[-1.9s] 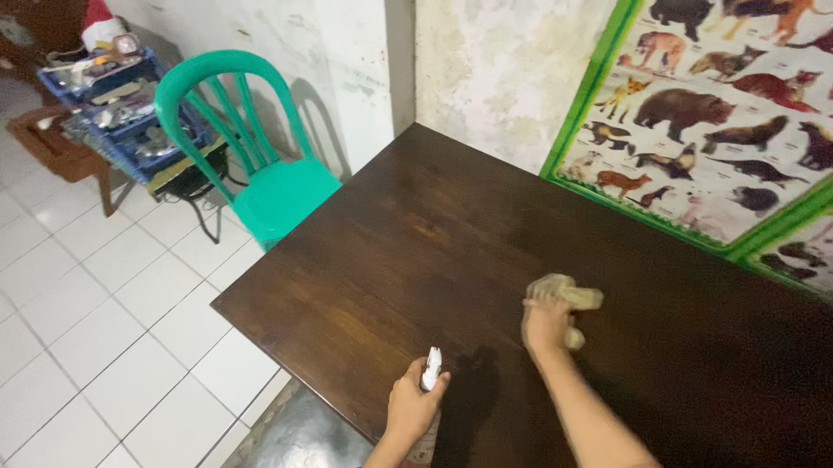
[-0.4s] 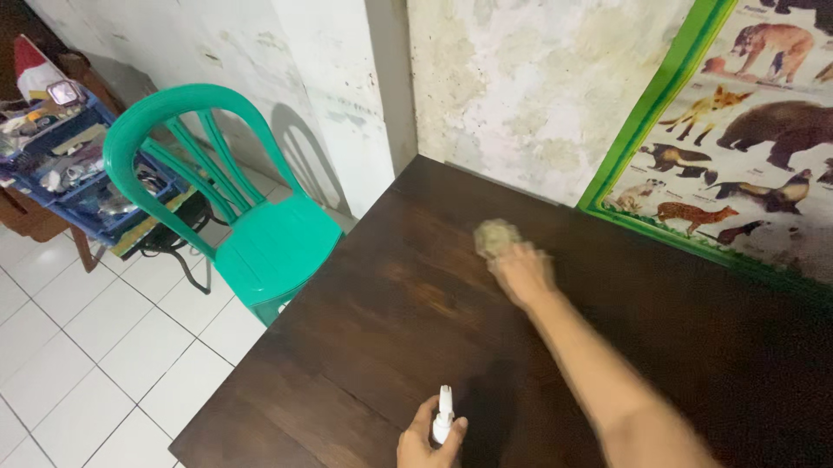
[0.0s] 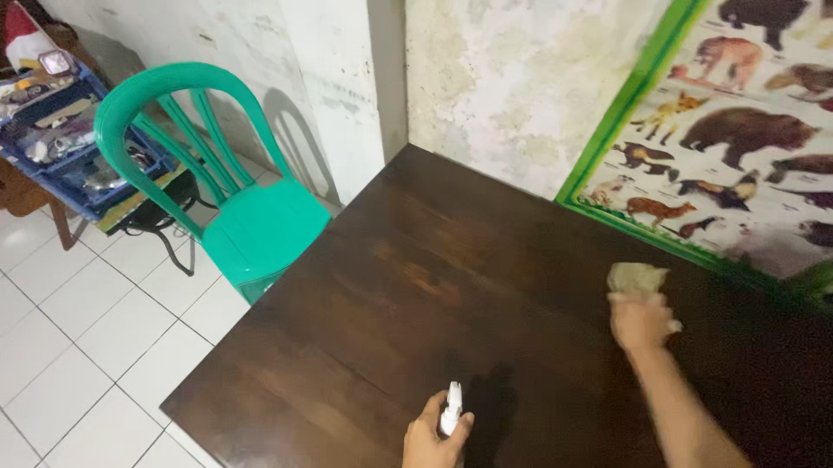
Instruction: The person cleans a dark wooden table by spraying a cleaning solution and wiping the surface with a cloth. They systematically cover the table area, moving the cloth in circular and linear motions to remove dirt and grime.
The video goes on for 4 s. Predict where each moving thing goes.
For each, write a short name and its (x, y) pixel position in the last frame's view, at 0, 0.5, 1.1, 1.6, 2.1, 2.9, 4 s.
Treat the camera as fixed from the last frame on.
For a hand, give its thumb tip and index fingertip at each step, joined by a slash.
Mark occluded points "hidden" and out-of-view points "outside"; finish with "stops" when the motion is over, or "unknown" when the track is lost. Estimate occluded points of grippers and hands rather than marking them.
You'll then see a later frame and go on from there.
clear spray bottle with white nozzle: (449, 425) outside outside outside outside outside outside
beige cleaning cloth: (638, 289) (457, 450) (629, 423) outside outside outside (739, 432)
left hand: (466, 419)/(444, 393) outside/(432, 456) outside outside outside outside outside
right hand: (613, 300)/(625, 290) outside (598, 449)/(596, 440) outside outside outside (704, 437)/(695, 427)

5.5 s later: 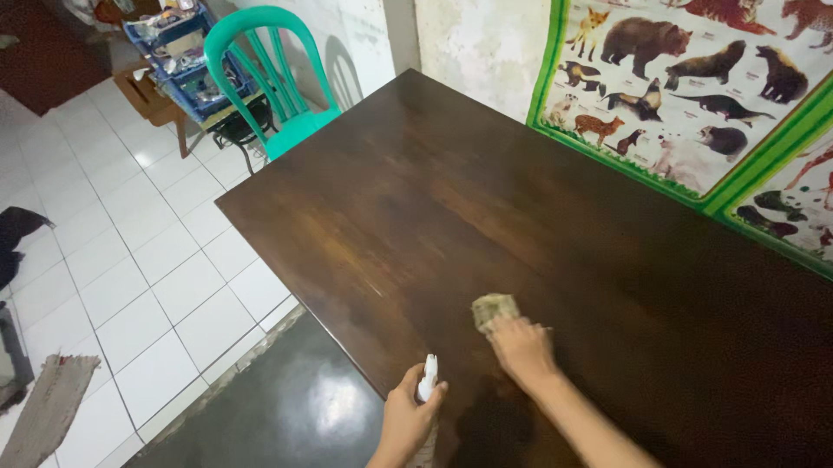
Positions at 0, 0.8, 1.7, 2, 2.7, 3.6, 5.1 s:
clear spray bottle with white nozzle: (426, 394) (355, 390) (360, 377) (331, 383) (298, 364) (305, 261) (301, 222)
beige cleaning cloth: (497, 316) (371, 332) (472, 385) (372, 296) (461, 239) (337, 211) (484, 137)
left hand: (441, 386)/(426, 365) (369, 379)/(357, 357) (375, 365)/(365, 347) (343, 373)/(333, 355) (310, 351)/(302, 339) (316, 247)/(309, 242) (310, 213)/(308, 207)
right hand: (501, 335)/(506, 332) (355, 364)/(358, 347) (464, 408)/(457, 389) (361, 322)/(351, 304) (453, 251)/(460, 249) (348, 226)/(338, 221) (469, 124)/(479, 127)

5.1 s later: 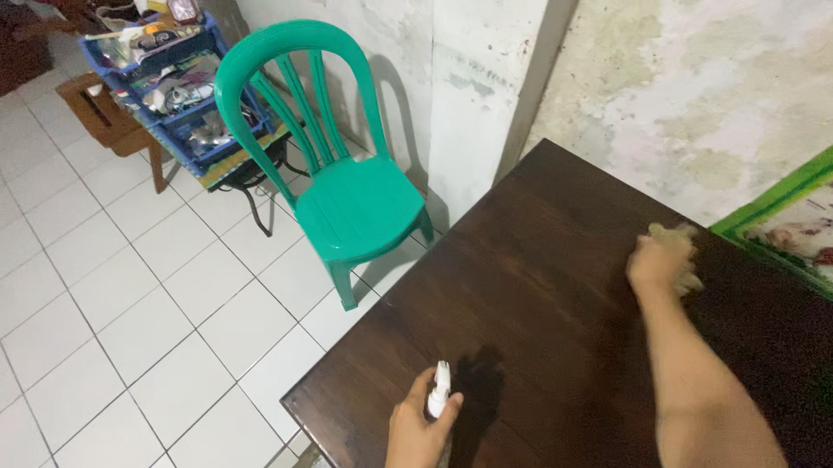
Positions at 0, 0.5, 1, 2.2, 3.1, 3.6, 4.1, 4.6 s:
clear spray bottle with white nozzle: (437, 408) (430, 390) (431, 407) outside outside outside outside outside
beige cleaning cloth: (674, 250) (445, 223) (546, 200) (453, 420) (564, 436) (634, 430) (571, 458) (722, 438)
left hand: (456, 399)/(434, 368) (448, 382)/(426, 353) (449, 398)/(427, 365) outside/(432, 447) outside outside outside outside
right hand: (652, 228)/(658, 228) (456, 244)/(448, 236) (526, 208)/(537, 198) outside/(454, 455) outside outside/(641, 452) outside outside/(726, 456)

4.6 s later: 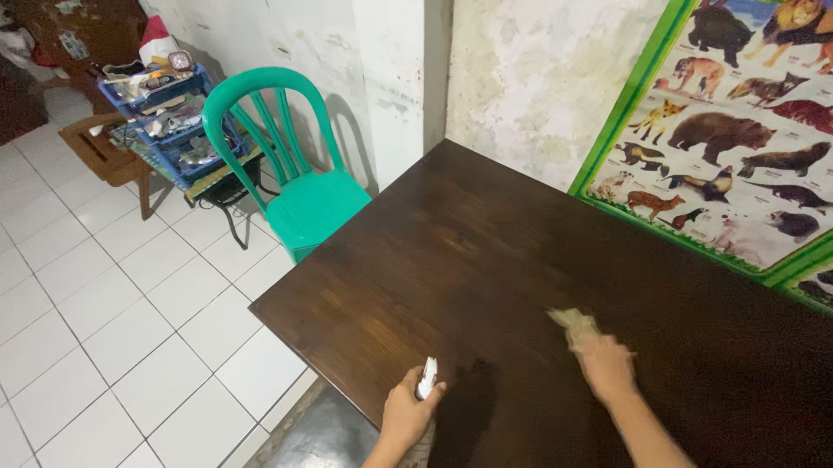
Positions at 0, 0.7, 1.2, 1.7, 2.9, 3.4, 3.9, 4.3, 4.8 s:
clear spray bottle with white nozzle: (424, 393) (458, 399) (458, 412) (461, 429) (487, 444) (519, 446) (525, 455) (521, 459) (525, 467)
beige cleaning cloth: (578, 329) (480, 420) (610, 334) (492, 437) (565, 419) (610, 390) (607, 410) (543, 411) (735, 405)
left hand: (443, 383)/(427, 369) (477, 390)/(458, 375) (478, 405)/(459, 386) (481, 423)/(463, 399) (510, 437)/(488, 410) (543, 436)/(513, 411) (546, 446)/(519, 419) (542, 452)/(515, 422) (548, 459)/(518, 429)
right hand: (583, 352)/(583, 343) (484, 431)/(482, 404) (596, 352)/(599, 341) (491, 449)/(466, 421) (595, 395)/(614, 379) (615, 416)/(610, 397) (573, 419)/(561, 392) (581, 437)/(574, 408) (706, 407)/(714, 400)

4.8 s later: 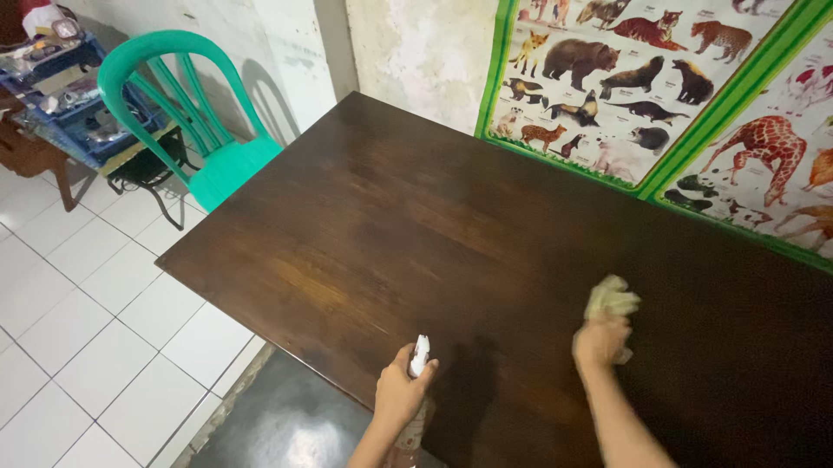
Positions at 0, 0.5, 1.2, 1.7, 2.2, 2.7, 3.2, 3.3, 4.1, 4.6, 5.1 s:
clear spray bottle with white nozzle: (416, 373) (413, 366) (378, 373) (355, 374) (294, 354) (279, 343) (286, 349) (284, 353) (353, 370) (407, 385) (426, 416)
beige cleaning cloth: (610, 307) (430, 318) (399, 258) (523, 250) (383, 260) (444, 277) (369, 303) (290, 324) (523, 339) (462, 347) (520, 330)
left hand: (434, 362)/(414, 344) (430, 356)/(410, 341) (392, 359)/(372, 348) (370, 361)/(351, 350) (309, 341)/(295, 330) (294, 331)/(285, 318) (302, 341)/(295, 326) (299, 343)/(292, 328) (371, 364)/(363, 344) (425, 376)/(412, 355) (443, 404)/(424, 386)
right hand: (587, 312)/(597, 307) (467, 337)/(462, 327) (397, 284)/(400, 287) (529, 274)/(535, 265) (372, 276)/(377, 273) (448, 298)/(454, 289) (365, 339)/(372, 331) (307, 362)/(310, 350) (509, 357)/(515, 362) (490, 368)/(492, 365) (521, 357)/(526, 357)

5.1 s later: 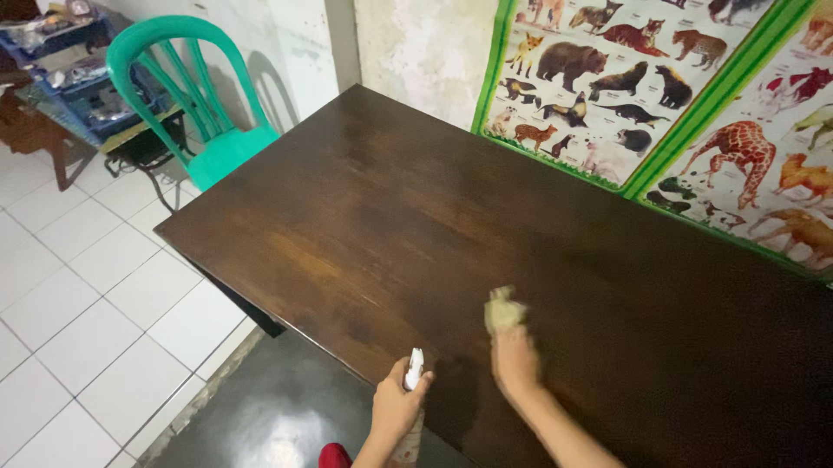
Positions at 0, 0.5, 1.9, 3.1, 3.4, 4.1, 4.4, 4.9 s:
clear spray bottle with white nozzle: (411, 385) (396, 384) (275, 338) (248, 273) (251, 259) (214, 251) (224, 248) (276, 260)
beige cleaning cloth: (504, 313) (493, 297) (394, 251) (287, 243) (383, 223) (252, 226) (332, 147) (220, 200)
left hand: (428, 374)/(410, 358) (412, 371)/(392, 354) (290, 324)/(278, 316) (260, 259)/(251, 257) (261, 244)/(255, 248) (225, 238)/(218, 232) (235, 237)/(227, 230) (287, 255)/(280, 246)
right hand: (503, 339)/(508, 339) (516, 319)/(523, 322) (390, 269)/(403, 264) (303, 259)/(303, 253) (390, 234)/(397, 229) (270, 228)/(266, 227) (336, 158)/(342, 154) (239, 197)/(250, 205)

